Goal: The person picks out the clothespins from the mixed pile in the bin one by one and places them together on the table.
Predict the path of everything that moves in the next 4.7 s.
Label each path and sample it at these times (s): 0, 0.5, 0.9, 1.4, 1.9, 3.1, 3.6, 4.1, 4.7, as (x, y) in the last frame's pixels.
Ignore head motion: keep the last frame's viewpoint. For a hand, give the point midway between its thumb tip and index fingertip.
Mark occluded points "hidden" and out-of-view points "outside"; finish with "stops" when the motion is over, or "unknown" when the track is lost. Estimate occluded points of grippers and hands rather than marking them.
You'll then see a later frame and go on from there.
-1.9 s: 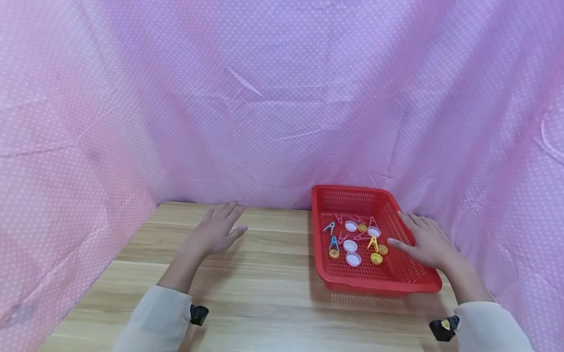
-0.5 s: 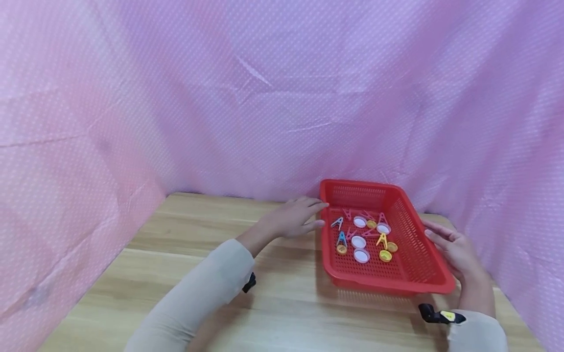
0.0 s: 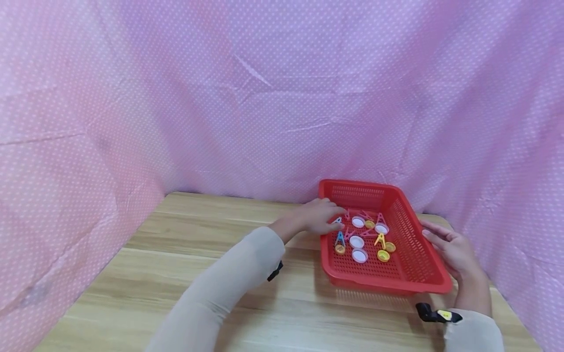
bright blue clothespin: (340, 238) (340, 238) (340, 238) (345, 239) (353, 239) (354, 237) (356, 235) (359, 224) (349, 210)
left hand: (345, 222) (350, 227) (345, 232) (347, 240) (353, 244) (354, 242) (355, 240) (358, 231) (350, 216)

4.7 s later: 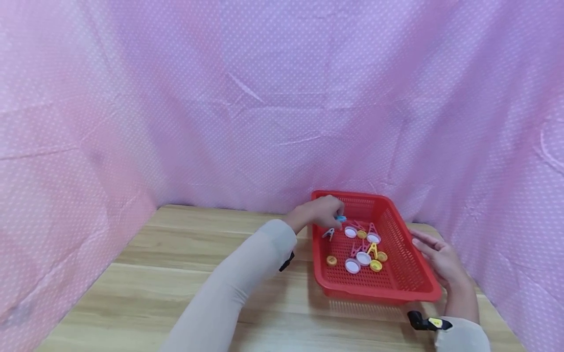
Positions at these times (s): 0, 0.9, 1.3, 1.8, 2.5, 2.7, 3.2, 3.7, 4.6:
bright blue clothespin: (340, 219) (299, 201) (278, 202) (253, 208) (220, 220) (209, 223) (189, 228) (184, 232) (183, 233)
left hand: (341, 225) (296, 207) (276, 206) (249, 212) (216, 225) (206, 227) (184, 233) (180, 236) (204, 211)

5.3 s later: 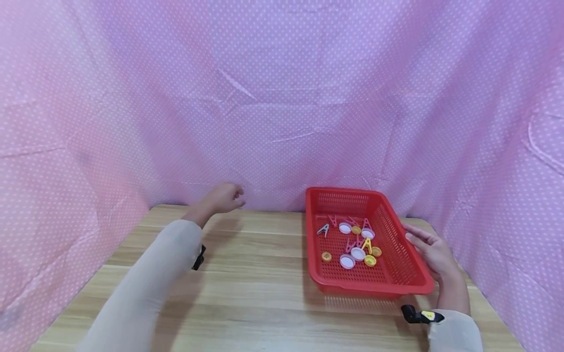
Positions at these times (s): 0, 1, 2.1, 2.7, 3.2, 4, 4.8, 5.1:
pale grey-blue clothespin: (323, 230) (323, 230) (323, 230) (323, 230) (323, 230) (334, 233) (338, 240) (342, 241)
left hand: (240, 199) (289, 189) (338, 213) (338, 225) (331, 230) (335, 244) stops

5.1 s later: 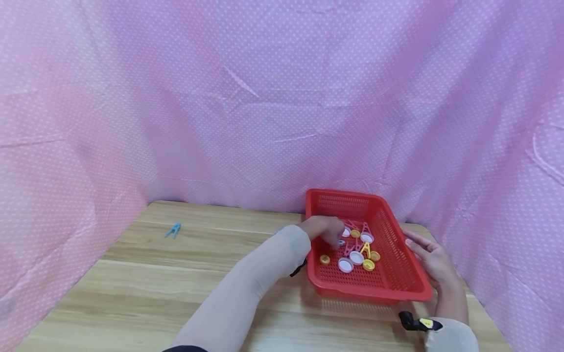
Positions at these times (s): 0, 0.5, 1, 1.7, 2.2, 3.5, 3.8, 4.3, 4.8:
pale grey-blue clothespin: (341, 243) (344, 236) (342, 227) (330, 219) (313, 214) (253, 222) (240, 224) (215, 226) (192, 226)
left hand: (337, 248) (343, 242) (339, 234) (328, 225) (309, 221) (247, 229) (235, 230) (212, 232) (188, 233)

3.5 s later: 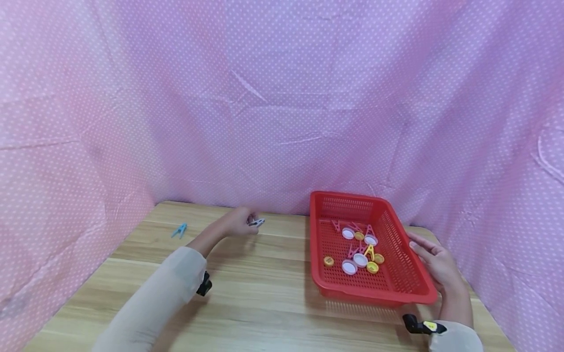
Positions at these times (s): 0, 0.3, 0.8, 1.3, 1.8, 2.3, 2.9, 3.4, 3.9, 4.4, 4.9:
pale grey-blue clothespin: (258, 223) (245, 225) (221, 226) (198, 226) (196, 230) stops
left hand: (253, 229) (241, 231) (218, 232) (194, 233) (191, 238) (189, 235) (210, 213) (254, 202) (309, 211) (342, 232) (355, 242)

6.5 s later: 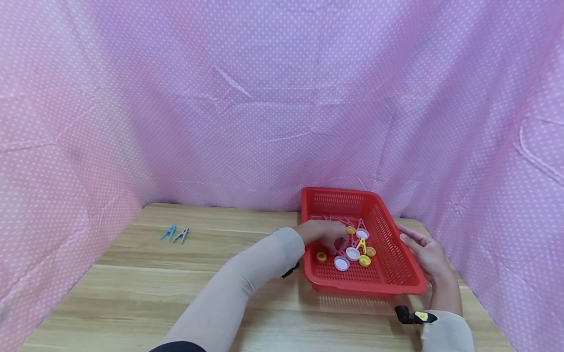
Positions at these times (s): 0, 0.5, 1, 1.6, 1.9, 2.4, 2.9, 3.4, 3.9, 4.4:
pink clothespin: (341, 247) (343, 242) (338, 230) (311, 216) (292, 213) (256, 214) (226, 218) (200, 223) (197, 230) (197, 234)
left hand: (338, 256) (341, 252) (338, 240) (309, 222) (289, 218) (251, 219) (222, 223) (199, 228) (196, 235) (196, 243)

